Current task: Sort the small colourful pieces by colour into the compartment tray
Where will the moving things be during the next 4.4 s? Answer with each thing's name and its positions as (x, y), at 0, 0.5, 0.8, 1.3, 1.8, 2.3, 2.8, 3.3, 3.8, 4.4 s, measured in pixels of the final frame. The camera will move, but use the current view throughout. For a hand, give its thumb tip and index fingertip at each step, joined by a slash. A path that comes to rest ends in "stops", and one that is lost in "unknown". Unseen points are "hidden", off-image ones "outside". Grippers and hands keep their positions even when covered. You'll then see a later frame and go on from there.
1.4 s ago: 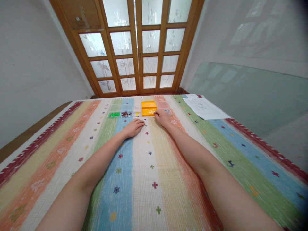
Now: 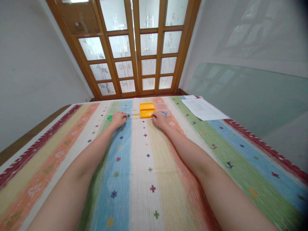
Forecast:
left hand: (125, 118)/(128, 118) (127, 119)/(127, 120) (127, 119)/(127, 120) (127, 119)/(127, 119) (128, 117)/(129, 118) (140, 114)/(141, 112) (132, 119)/(135, 119) (134, 124)/(135, 123) (135, 127)/(136, 124) (140, 128)/(142, 120)
right hand: (154, 117)/(152, 117) (154, 117)/(152, 117) (154, 117)/(152, 117) (154, 117)/(152, 117) (154, 117)/(152, 117) (154, 117)/(152, 117) (154, 117)/(151, 117) (151, 120)/(150, 121) (160, 107)/(159, 101) (160, 119)/(160, 114)

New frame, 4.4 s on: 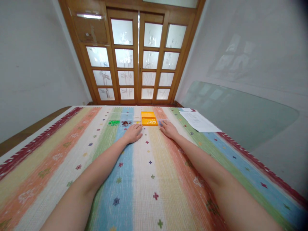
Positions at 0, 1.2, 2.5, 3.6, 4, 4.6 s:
orange hinged plastic box: (149, 121) hidden (150, 121) (148, 121) (148, 121) (164, 120)
clear box of green pieces: (114, 123) (114, 123) hidden (113, 123) (113, 123) (132, 119)
clear box of dark brown pieces: (127, 123) (127, 123) (127, 123) (126, 122) (127, 123) (143, 120)
clear box of yellow pieces: (137, 122) (137, 122) (137, 122) (137, 122) (137, 122) (152, 120)
clear box of blue pieces: (164, 122) (163, 122) (163, 122) (163, 122) (164, 122) (179, 122)
left hand: (142, 134)/(144, 127) (144, 131)/(145, 126) (127, 119)/(126, 113) (127, 130)/(128, 121) (127, 128)/(124, 120) (143, 124)/(141, 118)

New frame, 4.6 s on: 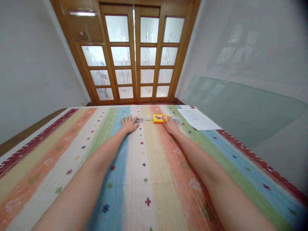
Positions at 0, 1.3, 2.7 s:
right hand: (164, 123)/(163, 118) (141, 143)/(141, 132) (141, 143)/(141, 132)

